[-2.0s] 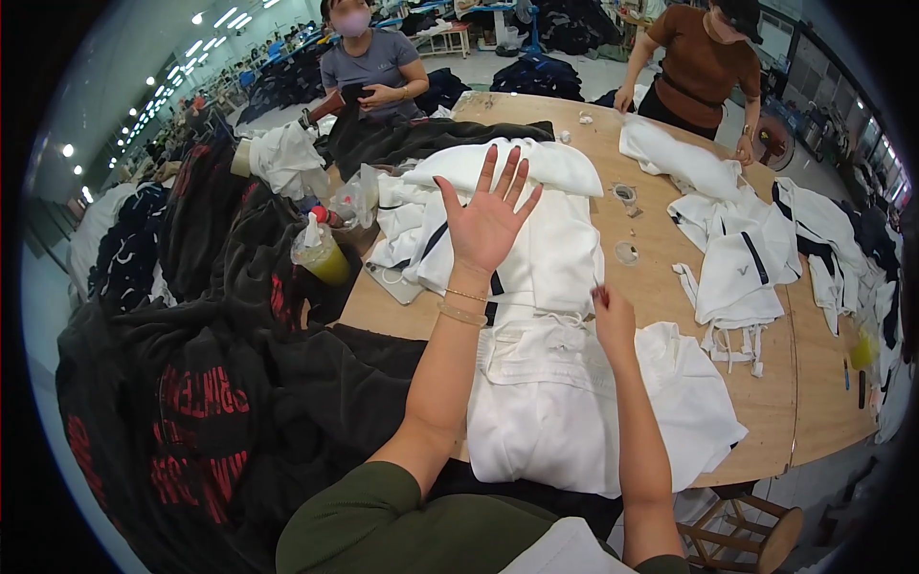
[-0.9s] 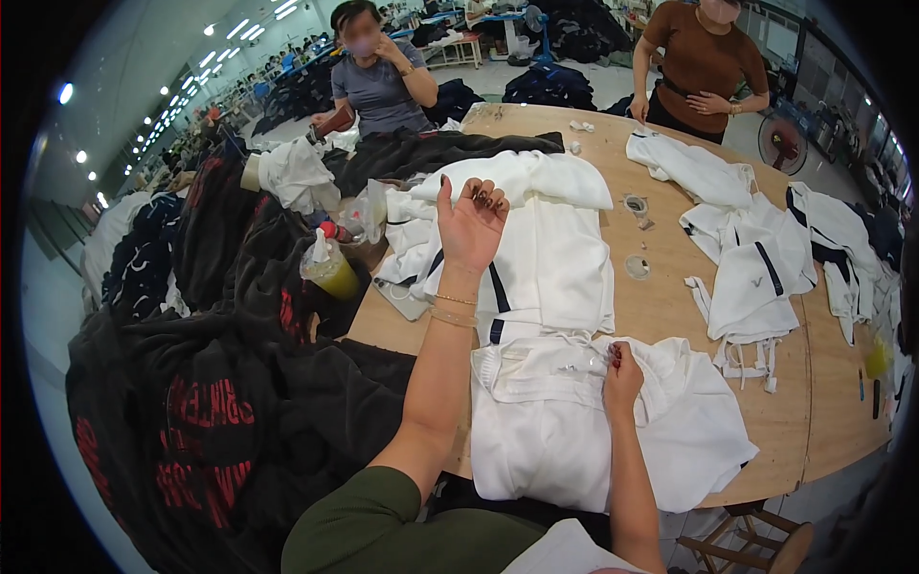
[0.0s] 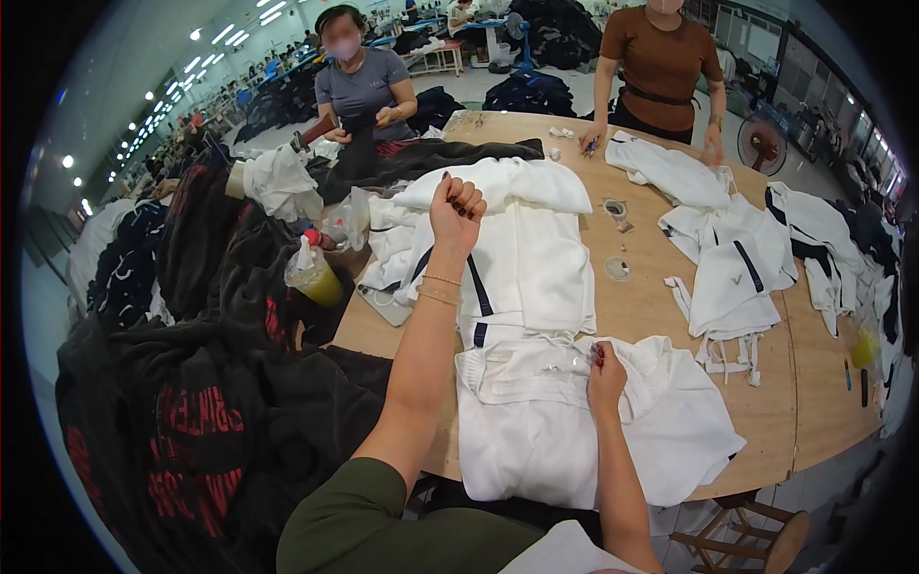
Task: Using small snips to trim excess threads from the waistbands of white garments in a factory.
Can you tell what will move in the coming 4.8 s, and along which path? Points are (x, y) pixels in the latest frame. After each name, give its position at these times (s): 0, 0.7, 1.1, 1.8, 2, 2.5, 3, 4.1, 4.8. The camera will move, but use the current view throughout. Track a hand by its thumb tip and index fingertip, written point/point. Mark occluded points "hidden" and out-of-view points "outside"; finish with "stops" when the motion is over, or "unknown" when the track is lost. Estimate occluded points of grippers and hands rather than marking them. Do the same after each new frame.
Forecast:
small red thread snips: (595, 353) (597, 352) (585, 350) (595, 348) (627, 292) (643, 237) (640, 248) (681, 391) (648, 389)
white drawstring pants: (538, 419) (538, 419) (538, 419) (538, 419) (538, 419) (538, 419) (538, 419) (538, 419) (591, 423)
left hand: (448, 172)/(451, 200) (503, 161)/(498, 190) (570, 162)/(564, 193) (590, 194)/(570, 206) (608, 247)/(608, 216) (611, 283)/(620, 251) (608, 291)/(618, 270) (568, 441)/(579, 426) (562, 388)/(562, 378)
right hand: (596, 360)/(596, 347) (594, 358)/(596, 348) (589, 361)/(591, 348) (596, 353)/(596, 345) (626, 293)/(621, 281) (630, 246)/(623, 237) (613, 260)/(625, 254) (676, 369)/(663, 362) (634, 380)/(619, 382)

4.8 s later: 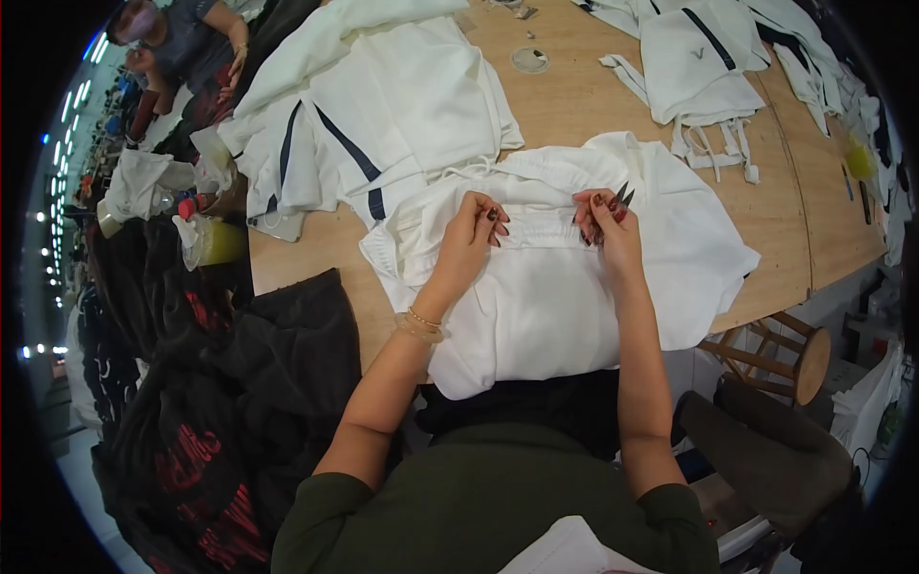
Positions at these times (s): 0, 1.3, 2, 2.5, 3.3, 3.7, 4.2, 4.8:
small red thread snips: (617, 202) (619, 201) (618, 199) (579, 183) (569, 231) (539, 150) (514, 127) (568, 236)
white drawstring pants: (543, 284) (519, 290) (524, 289) (498, 278) (546, 293) (545, 280) (596, 270) (543, 296)
left hand: (503, 228)/(499, 215) (519, 223)/(512, 218) (517, 221)/(512, 219) (437, 171)/(440, 166) (512, 229)/(511, 225) (476, 215)/(481, 206) (482, 198)/(485, 189) (515, 226)/(515, 223)
right hand: (595, 195)/(576, 200) (596, 192)/(581, 197) (595, 190)/(580, 195) (572, 184)/(565, 184) (569, 240)/(581, 234) (526, 156)/(542, 144) (502, 141)/(524, 136) (567, 243)/(574, 234)

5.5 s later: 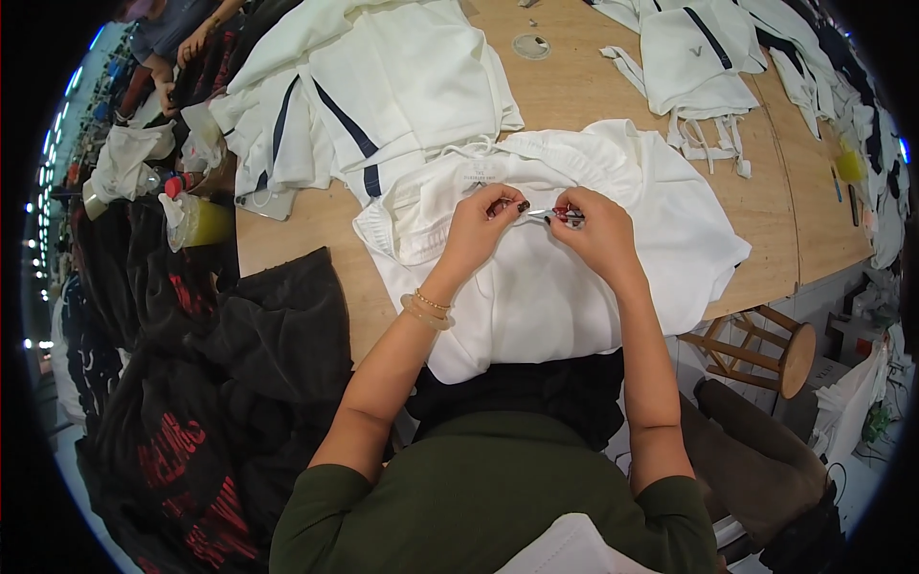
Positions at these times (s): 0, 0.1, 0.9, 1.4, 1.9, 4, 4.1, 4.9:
small red thread snips: (559, 214) (559, 214) (563, 215) (548, 215) (600, 171) (581, 164) stops
white drawstring pants: (543, 273) (544, 271) (545, 269) (539, 273) (469, 288) stops
left hand: (519, 207)/(518, 205) (519, 207)/(518, 205) (512, 199)/(513, 198) (513, 200)/(516, 200) (547, 255)/(544, 249) (360, 103)/(351, 74) stops
right hand: (558, 221)/(566, 213) (558, 220)/(566, 213) (561, 221)/(568, 212) (550, 222)/(559, 212) (605, 179)/(599, 172) (567, 171)/(572, 174) stops

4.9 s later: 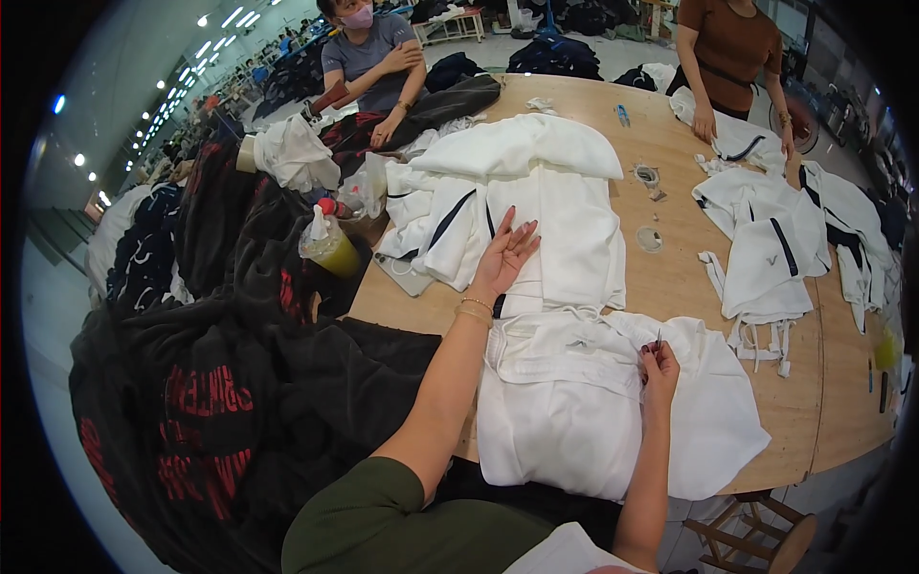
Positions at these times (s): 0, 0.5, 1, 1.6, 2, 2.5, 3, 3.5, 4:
left hand: (512, 232)/(514, 208) (518, 230)/(524, 231) (532, 268)/(569, 286) (554, 491)/(563, 504) (562, 450)/(646, 439) (539, 393)/(630, 317) outside (441, 154)/(431, 176) (519, 240)/(539, 227)

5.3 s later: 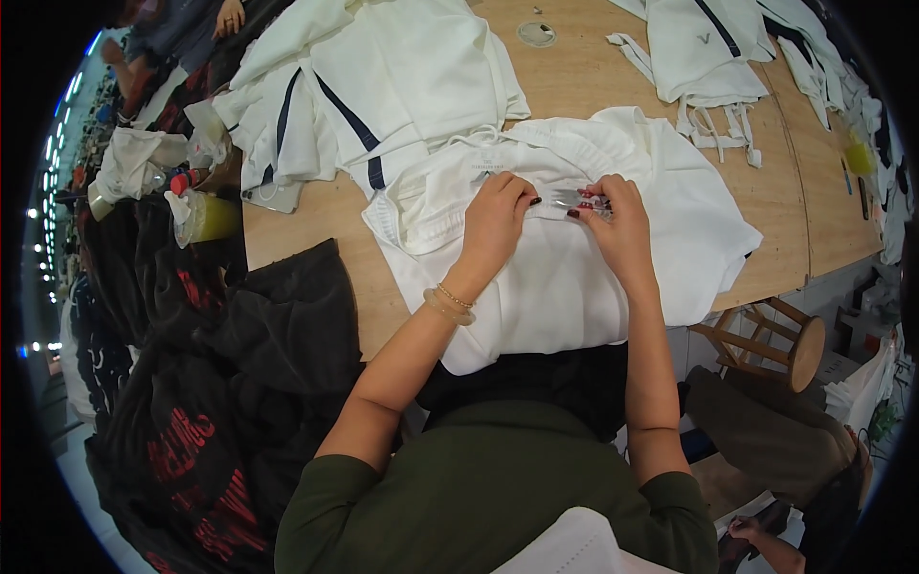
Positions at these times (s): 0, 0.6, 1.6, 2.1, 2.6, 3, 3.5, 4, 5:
small red thread snips: (584, 202) (567, 207) (580, 198) (565, 207) (599, 187) (576, 57) (509, 0) (514, 5) (529, 25)
white drawstring pants: (557, 267) (552, 269) (555, 268) (550, 273) (551, 263) (523, 259) stops
left hand: (531, 199)/(529, 196) (527, 197)/(527, 196) (533, 203)/(531, 196) (529, 201)/(527, 199) (533, 199)/(532, 181) (502, 81)/(533, 46) (484, 57)/(502, 17) (486, 65)/(499, 24) (522, 130)/(548, 110)
right hand: (581, 206)/(594, 197) (566, 217)/(580, 206) (576, 208)/(590, 198) (564, 217)/(578, 205) (585, 193)/(596, 188) (539, 66)/(535, 40) (496, 26)/outside (488, 29)/(476, 10) (527, 44)/(493, 29)

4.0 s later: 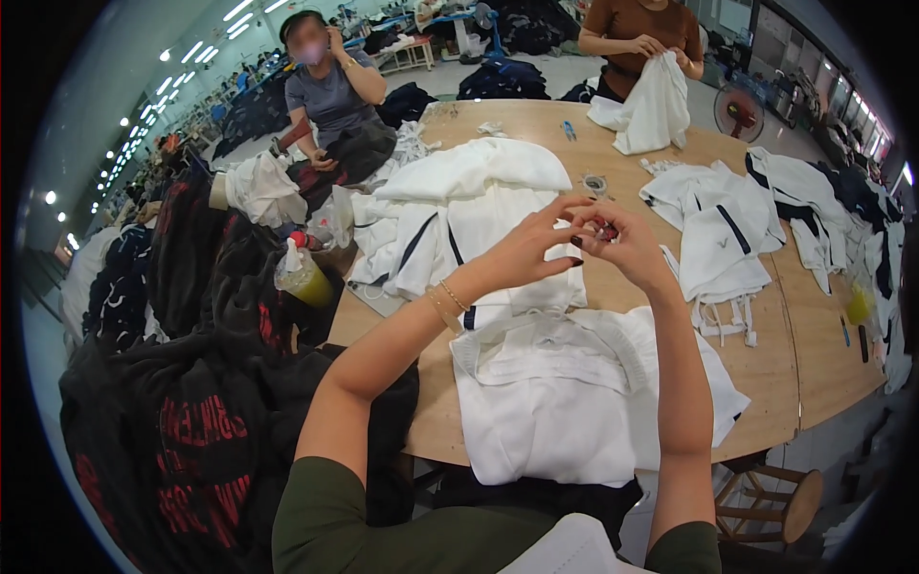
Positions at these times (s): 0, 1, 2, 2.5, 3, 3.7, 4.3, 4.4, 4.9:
small red thread snips: (599, 231) (604, 246) (602, 381) (587, 374) (585, 372) (615, 379) (596, 375) (595, 374) (627, 357)
white drawstring pants: (557, 399) (557, 399) (577, 417) (570, 415) (569, 416) (580, 420) (575, 421) (577, 419) (556, 396)
left hand: (574, 266)/(587, 241) (584, 313)/(603, 303) (557, 368)/(558, 365) (558, 363)/(558, 363) (559, 363)/(558, 363) (573, 369)/(574, 365) (571, 362)/(570, 362) (571, 362)/(571, 361) (617, 406)/(627, 406)
right hand: (581, 244)/(578, 229) (600, 258)/(584, 245) (599, 387)/(611, 382) (584, 379)/(596, 375) (583, 378)/(594, 374) (613, 385)/(627, 380) (593, 380)/(605, 378) (592, 379)/(604, 377) (625, 358)/(627, 362)

